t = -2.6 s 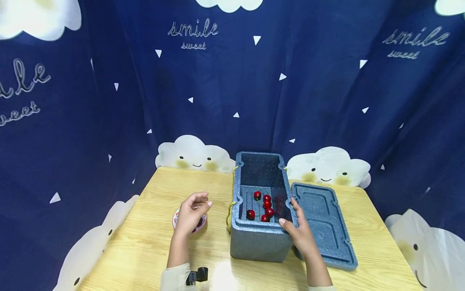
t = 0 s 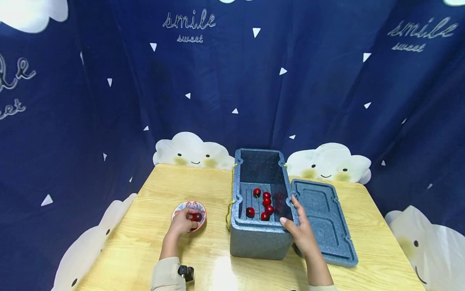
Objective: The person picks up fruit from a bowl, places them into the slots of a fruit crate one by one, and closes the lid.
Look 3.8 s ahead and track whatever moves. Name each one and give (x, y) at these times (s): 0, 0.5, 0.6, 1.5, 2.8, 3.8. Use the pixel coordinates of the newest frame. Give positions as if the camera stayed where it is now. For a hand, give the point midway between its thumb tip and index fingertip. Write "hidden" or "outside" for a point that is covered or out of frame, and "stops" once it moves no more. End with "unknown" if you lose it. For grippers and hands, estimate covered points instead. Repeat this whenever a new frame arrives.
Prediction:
dark red cherry: (197, 217) (197, 217) (197, 217) (197, 218) (197, 212) (208, 202)
left hand: (198, 219) (200, 220) (200, 220) (201, 220) (200, 212) (210, 201)

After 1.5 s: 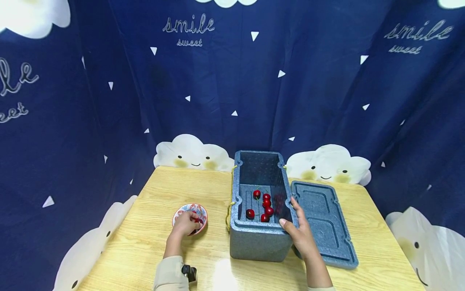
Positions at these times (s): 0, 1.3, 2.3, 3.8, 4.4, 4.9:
dark red cherry: (197, 220) (197, 213) (207, 203) (233, 162) (253, 168) (261, 168)
left hand: (201, 222) (200, 214) (210, 202) (236, 163) (255, 168) (264, 169)

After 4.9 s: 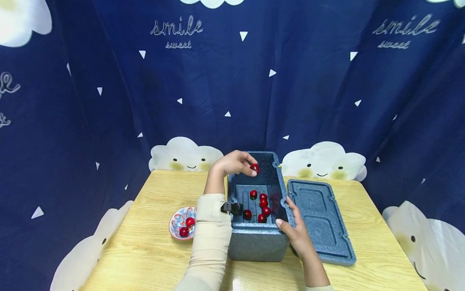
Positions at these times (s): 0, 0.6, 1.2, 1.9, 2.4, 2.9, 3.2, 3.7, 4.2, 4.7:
dark red cherry: (254, 169) (254, 177) (255, 187) stops
left hand: (258, 170) (263, 176) (242, 168) (220, 195) (205, 205) (200, 215) (198, 219) stops

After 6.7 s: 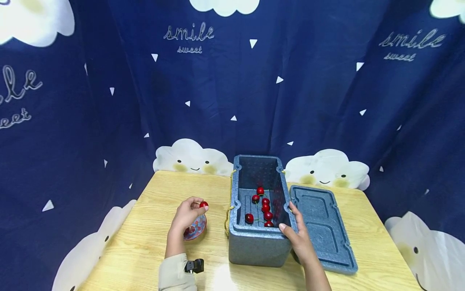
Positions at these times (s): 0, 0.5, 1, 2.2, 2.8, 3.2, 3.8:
red cherry: (203, 205) (207, 193) (212, 180) (236, 167) (243, 159) (253, 168) (262, 179)
left hand: (208, 204) (210, 192) (216, 180) (240, 167) (247, 159) (257, 168) (266, 179)

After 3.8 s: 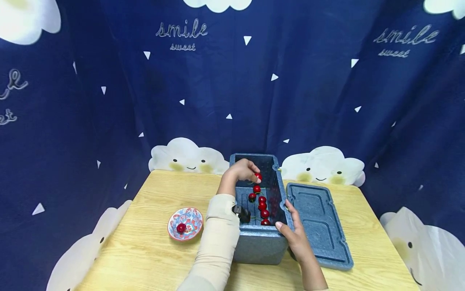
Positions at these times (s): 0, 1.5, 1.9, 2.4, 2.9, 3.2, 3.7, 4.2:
red cherry: (258, 177) hidden (243, 190) stops
left hand: (262, 178) (246, 185) (236, 192) (227, 205) (214, 209) (207, 205) (204, 201) (194, 207)

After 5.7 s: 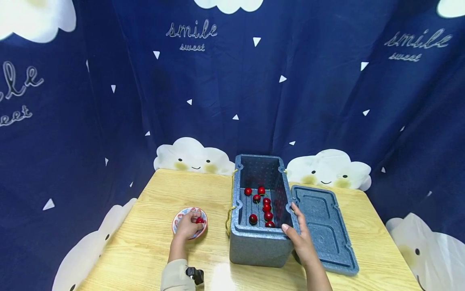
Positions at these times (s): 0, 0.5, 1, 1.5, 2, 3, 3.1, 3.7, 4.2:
red cherry: (199, 220) (197, 220) (196, 209) (204, 203) (216, 196) (235, 179) (237, 178) (245, 173) (242, 168)
left hand: (204, 221) (201, 220) (201, 207) (209, 201) (221, 194) (239, 178) (241, 177) (249, 172) (246, 167)

